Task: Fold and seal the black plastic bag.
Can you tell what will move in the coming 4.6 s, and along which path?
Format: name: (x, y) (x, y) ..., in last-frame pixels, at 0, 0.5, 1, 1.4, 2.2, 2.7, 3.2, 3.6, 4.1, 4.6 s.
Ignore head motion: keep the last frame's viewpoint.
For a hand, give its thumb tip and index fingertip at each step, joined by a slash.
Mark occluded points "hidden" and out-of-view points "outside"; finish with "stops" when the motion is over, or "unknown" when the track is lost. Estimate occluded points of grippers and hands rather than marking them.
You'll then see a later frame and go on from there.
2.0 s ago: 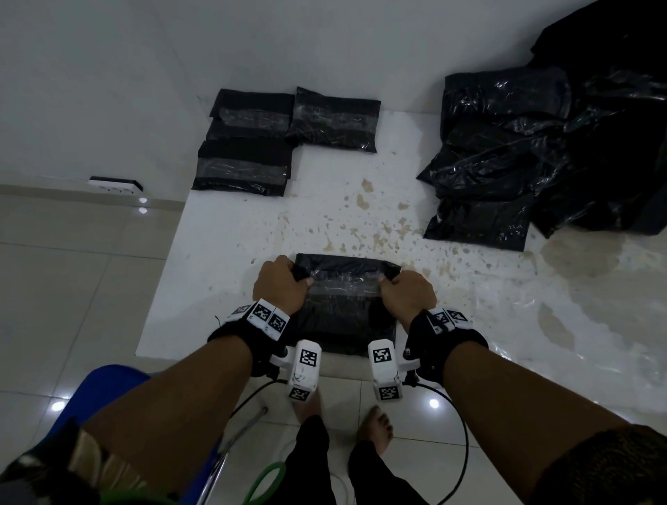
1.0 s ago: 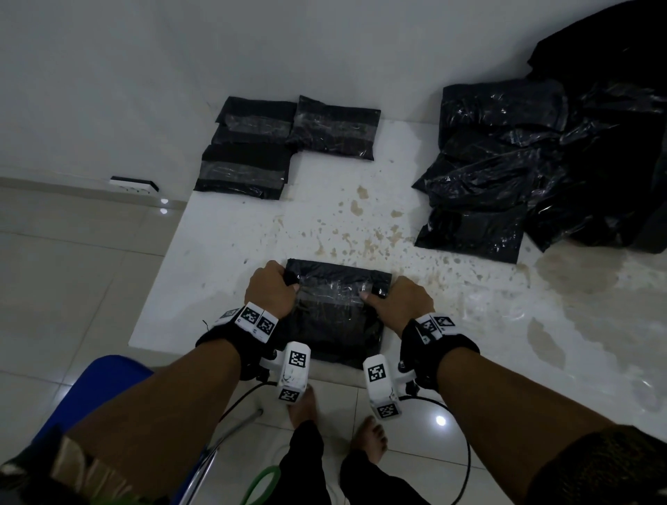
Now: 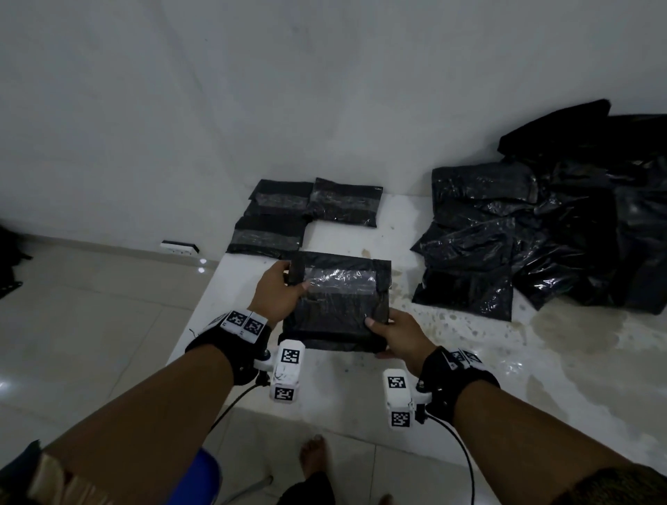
taped black plastic bag: (337, 301) (339, 254) (332, 247) stops
glossy black plastic bag: (468, 244) (468, 244) (468, 244) (468, 244) (465, 241) (466, 242) (476, 221) (444, 221) (385, 249) (328, 216)
left hand: (312, 280)/(302, 270) (279, 270)/(271, 266) (288, 256)/(286, 253) (347, 247)/(344, 244) (395, 261)/(389, 258) (440, 254)/(417, 240) (446, 208)/(446, 193) (414, 194)/(417, 180) (360, 216)/(355, 232) (302, 164)/(293, 180)
right hand: (365, 317)/(366, 317) (360, 265)/(362, 268) (358, 251)/(373, 268) (446, 235)/(452, 235) (507, 228)/(521, 216) (515, 225)/(525, 205) (536, 204)/(544, 197) (491, 210)/(495, 205) (431, 228)/(438, 235) (359, 220)/(360, 211)

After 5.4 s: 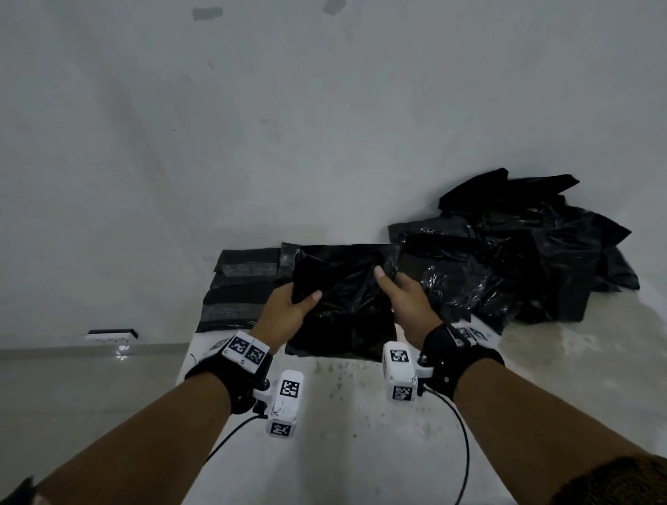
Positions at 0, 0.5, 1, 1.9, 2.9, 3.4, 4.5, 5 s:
glossy black plastic bag: (342, 300) (396, 344) (398, 342) (346, 350) (327, 397) (326, 388) (324, 389) (327, 383)
left hand: (319, 290)/(321, 285) (379, 336)/(372, 329) (362, 324)/(367, 321) (309, 324)/(309, 333) (298, 367)/(284, 369) (287, 344)/(290, 354) (292, 370)/(288, 384) (290, 366)/(285, 373)
right hand: (374, 270)/(370, 279) (416, 349)/(410, 348) (424, 339)/(416, 346) (385, 359)/(399, 365) (359, 368)/(367, 380) (363, 347)/(364, 360) (366, 384)/(365, 387) (370, 370)/(372, 382)

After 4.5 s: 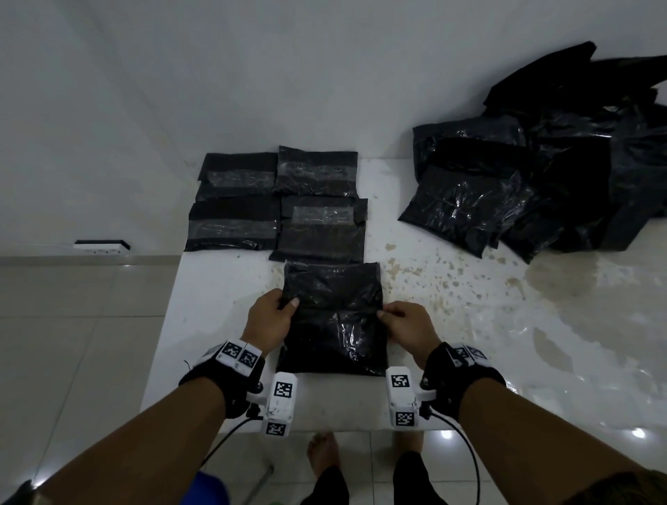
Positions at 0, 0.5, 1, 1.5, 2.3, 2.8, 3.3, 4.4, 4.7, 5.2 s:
glossy black plastic bag: (332, 318) (335, 312) (337, 312) (337, 313) (337, 323) (357, 331) (358, 326) (357, 339) stops
left hand: (297, 297)/(292, 311) (295, 293)/(289, 300) (296, 284)/(296, 286) (300, 297)/(291, 292) (296, 310)/(292, 314) (311, 318)/(312, 316) (316, 319)/(321, 308) (286, 309)/(304, 304) (312, 306)/(306, 326) (309, 296)/(305, 320)
right hand: (378, 313)/(376, 316) (383, 298)/(385, 311) (384, 290)/(382, 303) (377, 297)/(382, 306) (379, 301)/(384, 317) (396, 313)/(404, 318) (403, 313)/(407, 311) (394, 308)/(408, 322) (392, 312)/(406, 316) (411, 290)/(413, 318)

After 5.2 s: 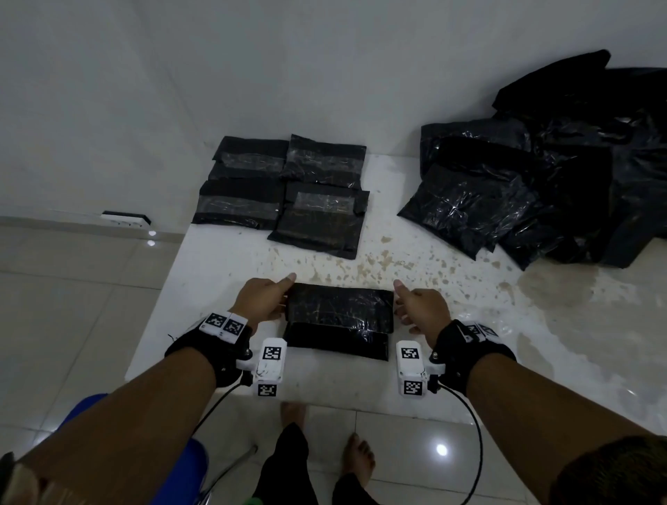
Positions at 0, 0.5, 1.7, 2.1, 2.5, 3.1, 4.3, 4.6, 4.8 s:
glossy black plastic bag: (339, 321) (342, 315) (346, 315) (347, 317) (347, 318) (369, 312) stops
left hand: (296, 274)/(291, 297) (299, 281)/(296, 291) (312, 301)/(300, 312) (312, 305)/(303, 313) (318, 306)/(304, 317) (341, 305)/(335, 301) (342, 310)/(333, 320) (340, 310)/(330, 319) (337, 309)/(324, 317)
right hand: (396, 279)/(395, 308) (392, 286)/(397, 301) (381, 322)/(396, 322) (386, 325)/(400, 324) (390, 319)/(401, 329) (407, 326)/(416, 328) (461, 347)/(463, 300) (461, 334)/(464, 295) (460, 319)/(461, 288)

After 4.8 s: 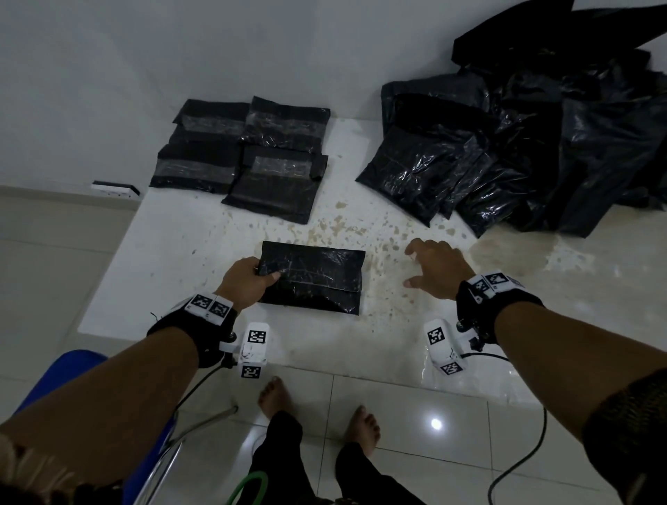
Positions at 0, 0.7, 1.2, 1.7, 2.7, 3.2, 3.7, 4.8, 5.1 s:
clear tape strip: hidden hidden hidden hidden hidden hidden hidden (282, 258) (305, 246)
left hand: (278, 270)/(267, 278) (279, 270)/(268, 278) (278, 271)/(267, 278) (280, 269)/(268, 278) (279, 270)/(270, 276) (273, 277)/(276, 251) (296, 281)/(302, 268) (264, 224)/(290, 266) (281, 265)/(277, 272)
right hand: (402, 283)/(408, 254) (395, 252)/(409, 236) (412, 239)/(413, 228) (419, 238)/(414, 221) (410, 234)/(408, 234) (423, 244)/(415, 248) (427, 247)/(421, 251) (335, 215)/(334, 216) (345, 233)/(341, 233)

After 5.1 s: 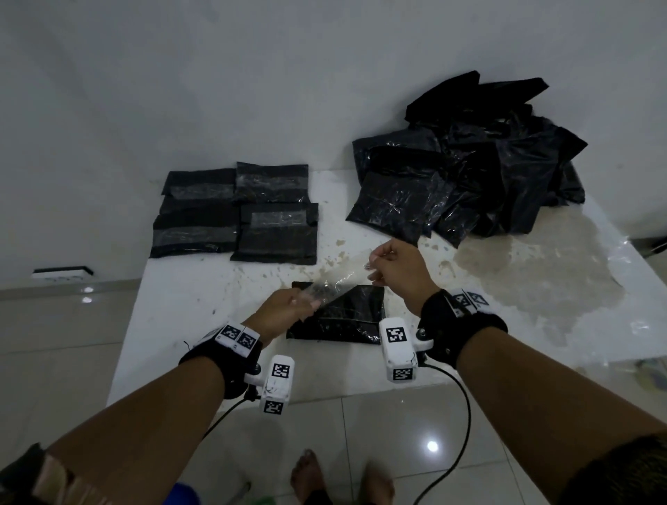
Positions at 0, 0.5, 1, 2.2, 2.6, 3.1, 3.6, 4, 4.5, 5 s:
clear tape strip: (340, 279) (343, 297) (343, 305) (336, 316) (334, 318) (332, 317) (330, 317) (333, 318) (339, 321) (339, 309)
left hand: (319, 301)/(312, 309) (309, 303)/(303, 316) (306, 304)/(304, 310) (304, 311)/(299, 318) (304, 312)/(299, 316) (307, 312)/(290, 302) (293, 309)/(301, 314) (321, 312)/(311, 308) (319, 317)/(313, 306) (320, 306)/(313, 293)
right hand: (375, 260)/(374, 260) (387, 292)/(389, 289) (377, 304)/(382, 307) (366, 311)/(375, 319) (363, 314)/(372, 322) (363, 314)/(379, 320) (364, 315)/(386, 319) (362, 316)/(382, 322) (380, 307)/(386, 316) (364, 307)/(376, 297)

